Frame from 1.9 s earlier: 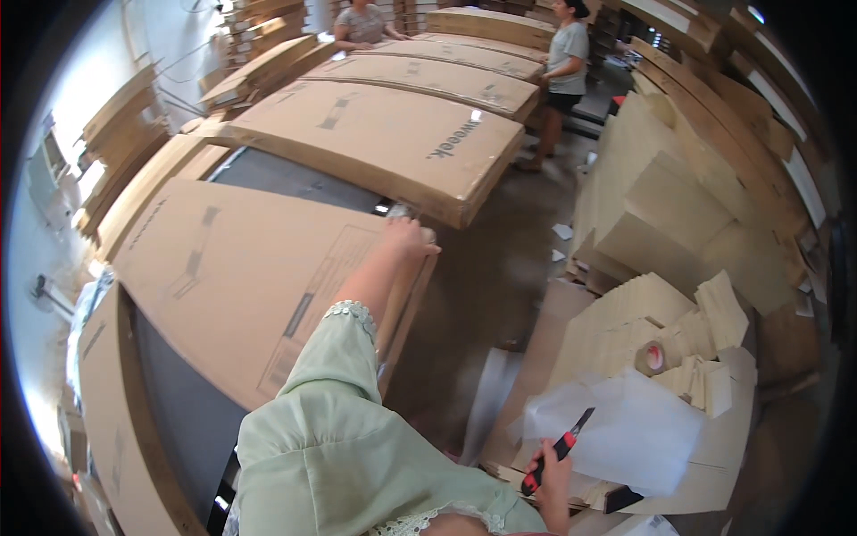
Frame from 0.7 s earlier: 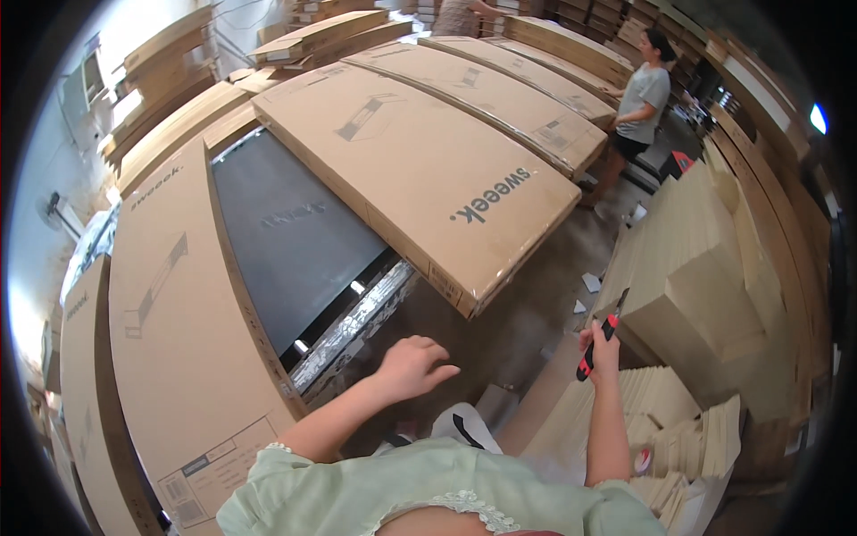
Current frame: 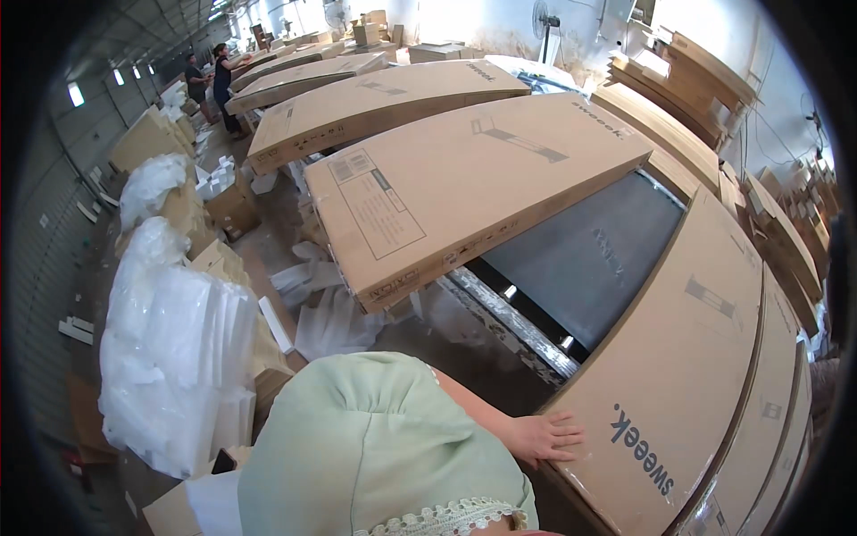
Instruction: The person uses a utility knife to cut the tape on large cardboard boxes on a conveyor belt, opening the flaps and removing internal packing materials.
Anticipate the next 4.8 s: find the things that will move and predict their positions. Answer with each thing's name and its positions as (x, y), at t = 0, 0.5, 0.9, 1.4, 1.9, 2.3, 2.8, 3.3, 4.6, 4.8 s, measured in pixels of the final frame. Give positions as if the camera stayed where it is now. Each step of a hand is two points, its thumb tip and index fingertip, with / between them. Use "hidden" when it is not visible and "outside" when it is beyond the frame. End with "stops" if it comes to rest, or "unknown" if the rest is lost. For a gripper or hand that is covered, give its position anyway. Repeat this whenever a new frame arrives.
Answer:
red and black utility knife: outside (562, 496) (582, 493) (689, 417) (721, 366) (755, 313) (753, 287) (755, 282) (710, 350) (682, 372)
large flat sweeek cardboard box: (683, 348) (673, 305) (676, 294) (688, 303) (707, 300) (575, 263) stops
left hand: (531, 469)/(574, 457) (459, 295)/(499, 283) (529, 392)/(555, 376) (556, 430)/(577, 397) (556, 427)/(569, 388) (571, 424)/(573, 382) (553, 413)/(554, 388) (550, 404)/(537, 382) (597, 401)/(586, 370) (589, 392)/(583, 367)
right hand: outside (561, 484)/(556, 489) (570, 487)/(573, 496) (678, 427)/(688, 415) (721, 374)/(724, 365) (755, 318)/(754, 316) (752, 289)/(750, 288) (754, 285)/(755, 285) (718, 351)/(717, 342) (689, 378)/(688, 365)

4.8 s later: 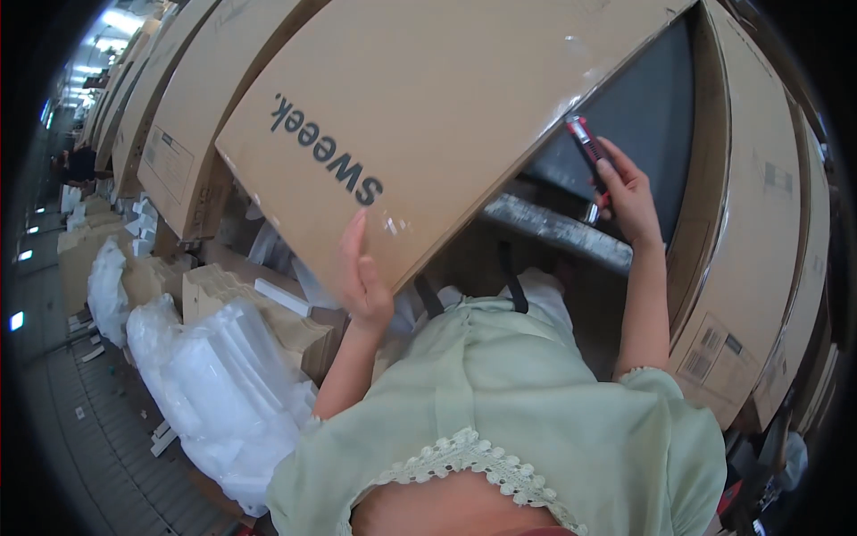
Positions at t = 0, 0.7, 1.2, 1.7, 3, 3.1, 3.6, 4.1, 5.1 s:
red and black utility knife: (589, 154) (597, 231) (610, 137) (560, 38) (507, 38) (507, 40) (480, 39) (453, 33) (405, 82)
large flat sweeek cardboard box: (428, 74) (428, 74) (405, 25) (388, 23) (348, 26) (349, 20) (329, 21) (318, 5) (332, 22)
left hand: (368, 253)/(364, 217) (478, 163)/(500, 131) (478, 116)/(487, 107) (451, 86)/(460, 78) (384, 98)/(388, 86) (378, 97)/(383, 85) (355, 98)/(352, 87) (330, 90)/(328, 82) (349, 91)/(362, 48)
right hand: (603, 163)/(599, 142) (594, 256)/(591, 228) (580, 146)/(594, 135) (496, 46)/(568, 48) (439, 58)/(513, 48) (439, 60)/(513, 49) (414, 64)/(486, 49) (389, 59)/(458, 43) (388, 81)/(412, 83)

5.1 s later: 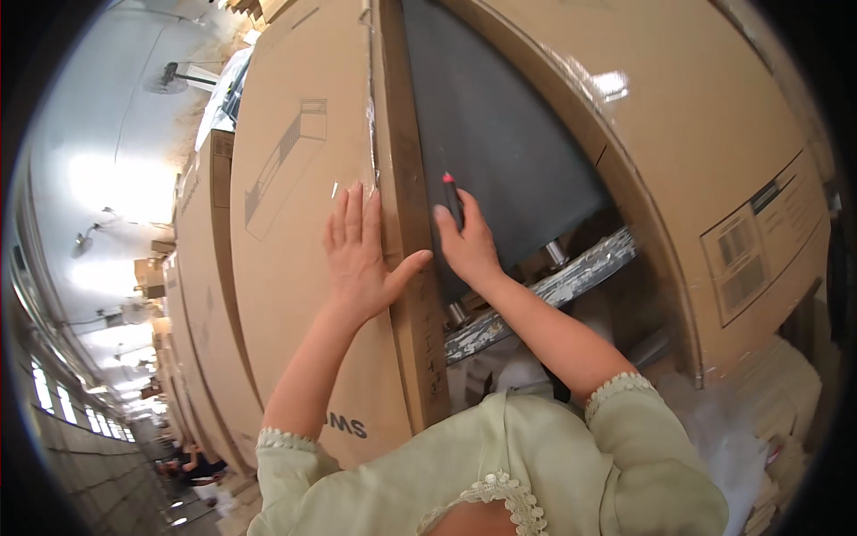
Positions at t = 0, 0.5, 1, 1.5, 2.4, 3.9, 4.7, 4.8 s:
red and black utility knife: (451, 196) (551, 87) outside outside (485, 39) (488, 88) (456, 80) (451, 82)
large flat sweeek cardboard box: (669, 121) (669, 121) (669, 121) (669, 121) (669, 121) (576, 64) (562, 52) (568, 46)
left hand: (417, 255)/(381, 203) (395, 243)/(365, 198) (376, 276)/(350, 233) (385, 292)/(363, 256) (377, 256)/(352, 215) (458, 158)/(456, 127) (476, 126)/(487, 100) (481, 124)/(492, 106)
right hand: (438, 210)/(455, 190) (554, 132)/(557, 78) outside outside (482, 65)/(504, 43) (498, 138)/(527, 101) (481, 116)/(468, 80) (478, 123)/(467, 86)

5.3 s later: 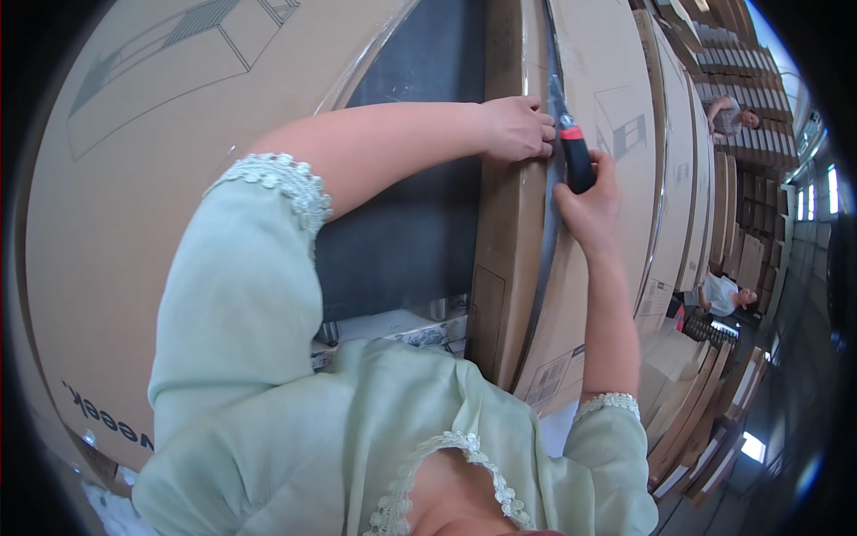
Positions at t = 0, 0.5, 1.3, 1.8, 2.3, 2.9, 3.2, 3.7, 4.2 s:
red and black utility knife: (573, 145) (565, 149) (581, 138) (630, 244) (493, 490) (409, 503) (427, 482) (500, 458) (574, 410)
large flat sweeek cardboard box: (596, 174) (597, 183) (614, 193) (551, 189) (501, 181) (481, 163) (453, 158) (402, 143) (256, 99)
left hand: (512, 156)/(536, 154) (506, 163)/(535, 160) (478, 166)/(505, 157) (457, 177)/(454, 167) (527, 418)/(537, 402) (545, 400)/(577, 396) (547, 404)/(562, 394) (493, 440)/(500, 428) (508, 422)/(491, 424)
right hand: (565, 184)/(586, 156) (548, 189)/(580, 161) (560, 186)/(598, 159) (568, 279)/(601, 274) (483, 481)/(480, 481) (397, 500)/(395, 499) (414, 483)/(413, 481) (488, 459)/(489, 455) (572, 407)/(568, 405)

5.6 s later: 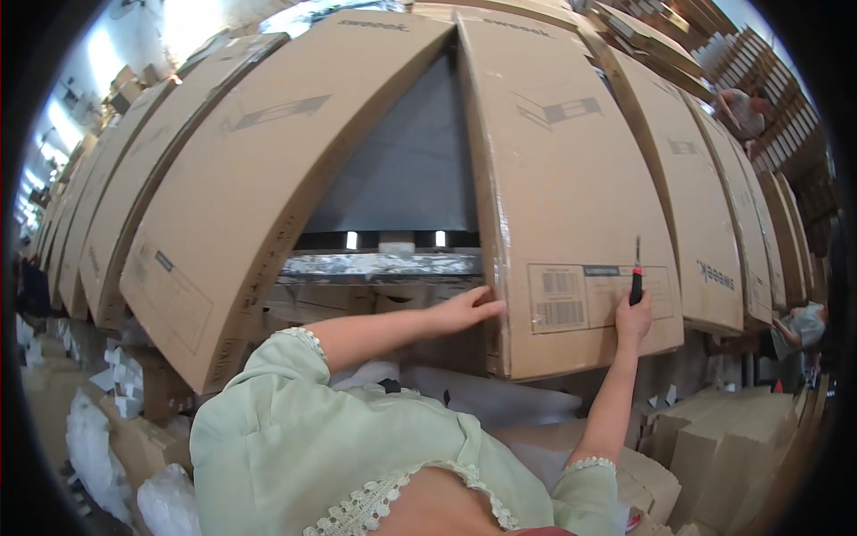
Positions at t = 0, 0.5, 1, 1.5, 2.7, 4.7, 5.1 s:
red and black utility knife: (636, 277) (502, 128) (441, 38) (446, 31) (456, 243) (414, 130) (380, 128)
large flat sweeek cardboard box: (562, 174) (581, 163) (581, 163) (581, 163) (581, 163) (420, 127) (388, 132)
left hand: (499, 305)/(483, 288) (346, 152)/(344, 119) (335, 147)/(332, 117) (328, 153)/(328, 122) (321, 144)/(321, 116) (403, 173)/(408, 167) (373, 163)/(374, 164)
right hand: (627, 291)/(639, 293) (494, 149)/(511, 140) (437, 47)/(451, 44) (437, 39)/(451, 37) (435, 265)/(468, 254) (405, 160)/(421, 136) (373, 152)/(386, 127)

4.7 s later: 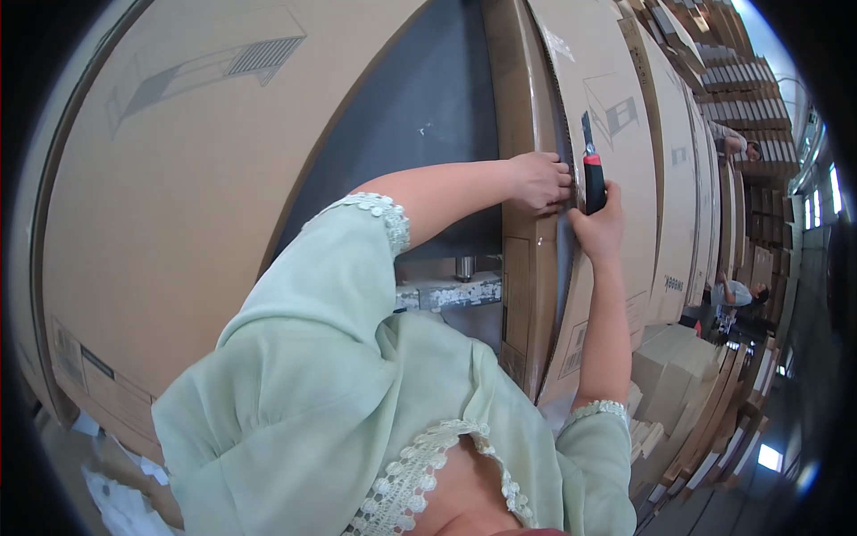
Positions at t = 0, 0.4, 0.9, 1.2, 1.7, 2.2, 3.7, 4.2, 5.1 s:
red and black utility knife: (592, 172) (573, 162) (558, 144) (565, 137) (563, 132) (515, 109) outside outside (558, 387)
large flat sweeek cardboard box: (596, 167) (583, 176) (560, 147) (542, 124) (506, 113) (496, 115) (433, 56) (385, 28) (389, 219)
left hand: (557, 206)/(556, 193) (537, 191)/(527, 184) (532, 190)/(541, 189) (516, 179)/(514, 172) (499, 177)/(492, 174) (488, 59)/(501, 53) (406, 39)/(412, 46) (371, 23)/(369, 23) (227, 139)/(237, 103)
right hand: (577, 206)/(598, 183) (563, 197)/(585, 171) (542, 187)/(574, 161) (553, 182)/(580, 155) (536, 182)/(576, 147) (490, 165)/(533, 132) (455, 34)/outside (394, 27)/outside (547, 382)/(544, 371)

